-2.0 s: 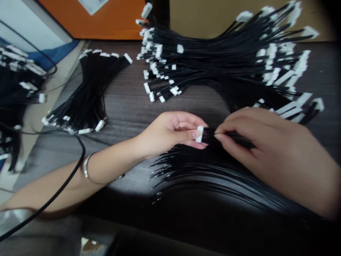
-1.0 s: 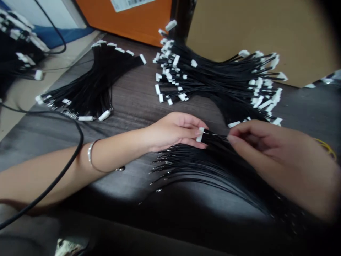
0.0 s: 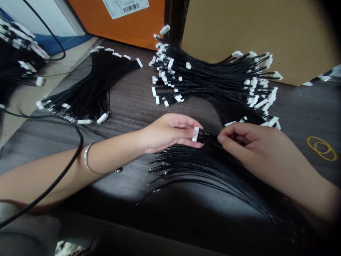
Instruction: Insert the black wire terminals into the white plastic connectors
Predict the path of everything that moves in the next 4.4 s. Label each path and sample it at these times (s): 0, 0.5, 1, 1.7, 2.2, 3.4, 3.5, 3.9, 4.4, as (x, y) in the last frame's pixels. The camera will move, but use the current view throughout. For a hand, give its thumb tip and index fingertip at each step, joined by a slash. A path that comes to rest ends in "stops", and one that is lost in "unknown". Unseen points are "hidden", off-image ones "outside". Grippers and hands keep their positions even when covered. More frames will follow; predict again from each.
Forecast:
black wire harness with white connectors: (209, 139) (210, 139) (210, 140) (209, 139) (211, 132) (207, 125) stops
black wire with metal terminals: hidden hidden hidden hidden hidden hidden hidden (193, 150) (218, 127)
left hand: (201, 135)/(204, 129) (199, 134)/(204, 129) (200, 135)/(204, 130) (201, 135)/(204, 130) (199, 125)/(204, 117) (195, 118)/(194, 122) (195, 118)/(194, 122) (196, 119)/(196, 122) (198, 126)/(198, 121)
right hand: (220, 139)/(219, 147) (220, 138)/(218, 145) (221, 138)/(219, 146) (223, 136)/(221, 140) (218, 142)/(211, 133) (189, 150)/(187, 151) (188, 153)/(187, 152) (194, 148)/(194, 152) (222, 131)/(221, 137)

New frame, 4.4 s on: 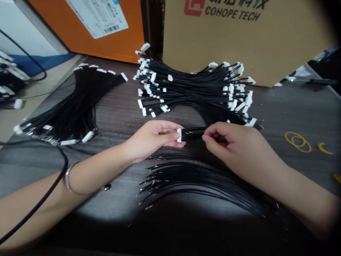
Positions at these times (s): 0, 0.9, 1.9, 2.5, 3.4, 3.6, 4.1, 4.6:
black wire harness with white connectors: (193, 134) (193, 138) (186, 141) (194, 131) (196, 133) stops
black wire with metal terminals: (203, 135) (198, 145) (189, 145) hidden hidden hidden hidden hidden
black wire with metal terminals: hidden hidden hidden hidden (188, 162) (189, 158) (223, 129) (222, 133)
left hand: (184, 136)/(184, 130) (186, 140)/(187, 135) (185, 143)/(189, 139) (180, 132)/(183, 127) (182, 134)/(184, 129) stops
right hand: (207, 138)/(207, 144) (203, 147)/(203, 154) (191, 144)/(191, 151) (185, 159)/(184, 158) (192, 162)/(189, 167) (195, 158)/(190, 162) (225, 134)/(225, 137) (223, 138)/(225, 140)

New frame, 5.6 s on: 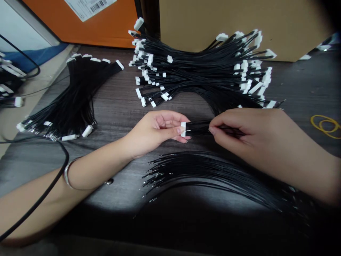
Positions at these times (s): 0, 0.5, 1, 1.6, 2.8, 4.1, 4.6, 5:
black wire harness with white connectors: (198, 127) (196, 127) (194, 128) (190, 130) (190, 130) (202, 127) (201, 127) (205, 130)
black wire with metal terminals: (210, 128) (207, 128) (203, 129) (195, 131) (195, 129) hidden hidden hidden
right hand: (213, 130)/(212, 137) (210, 129)/(210, 136) (207, 131)/(206, 137) (199, 133)/(195, 139) (200, 130)/(195, 134) (191, 174)/(192, 177) (187, 169)/(187, 173) (185, 166)/(185, 172)

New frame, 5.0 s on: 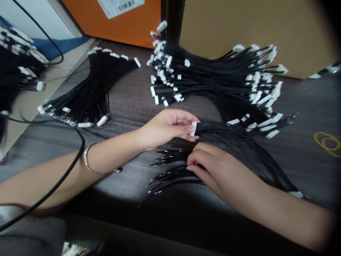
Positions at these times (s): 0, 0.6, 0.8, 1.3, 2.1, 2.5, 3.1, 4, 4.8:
black wire harness with white connectors: (215, 132) (205, 130) (205, 125) (210, 127) (211, 126) (211, 126) (210, 126) (207, 130) (204, 131)
black wire with metal terminals: (188, 166) (215, 135) (218, 125) (225, 127) (227, 129) (226, 129) (226, 129) (217, 131) (210, 134)
right hand: (191, 164)/(191, 169) (220, 135)/(214, 141) (222, 126)/(216, 139) (226, 128)/(226, 138) (228, 131)/(230, 141) (230, 132)/(231, 141) (229, 132)/(229, 140) (220, 133)/(218, 141) (213, 135)/(211, 142)

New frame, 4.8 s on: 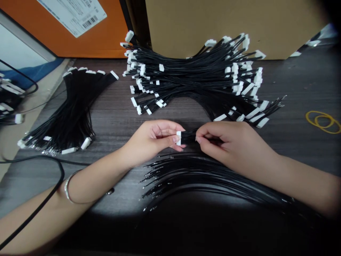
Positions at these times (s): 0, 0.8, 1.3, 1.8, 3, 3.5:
black wire with metal terminals: hidden hidden (189, 158) (204, 131) (202, 134) (200, 134)
left hand: (186, 139)/(188, 136) (184, 135)/(186, 129) (183, 134)/(186, 128) (183, 136)/(187, 131) stops
right hand: (199, 139)/(200, 145) (200, 150)/(200, 151) (193, 156)/(192, 161) (209, 133)/(208, 138) (204, 135)/(203, 142) (201, 135)/(201, 143)

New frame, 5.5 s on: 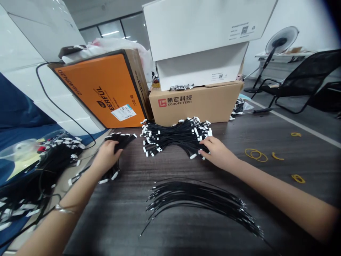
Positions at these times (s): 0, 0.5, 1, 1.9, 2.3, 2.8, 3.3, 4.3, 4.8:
black wire harness with white connectors: (104, 151) (110, 156) hidden hidden hidden hidden hidden hidden hidden
black wire harness with white connectors: hidden hidden (203, 154) (194, 165) (193, 165) (193, 166) (191, 165) (203, 162) (207, 160)
black wire with metal terminals: hidden hidden hidden hidden hidden (164, 192) (160, 186) (172, 163) (174, 168)
left hand: (124, 149)/(122, 146) (146, 148)/(149, 149) (163, 151)/(167, 151) (172, 159)/(174, 158) stops
right hand: (201, 150)/(200, 145) (201, 147)/(202, 135) (229, 148)/(232, 151) (167, 192)/(169, 195) (164, 192)/(166, 194) (164, 190)/(167, 194) (159, 186)/(162, 186) (173, 163)/(171, 165) (174, 167)/(174, 171)

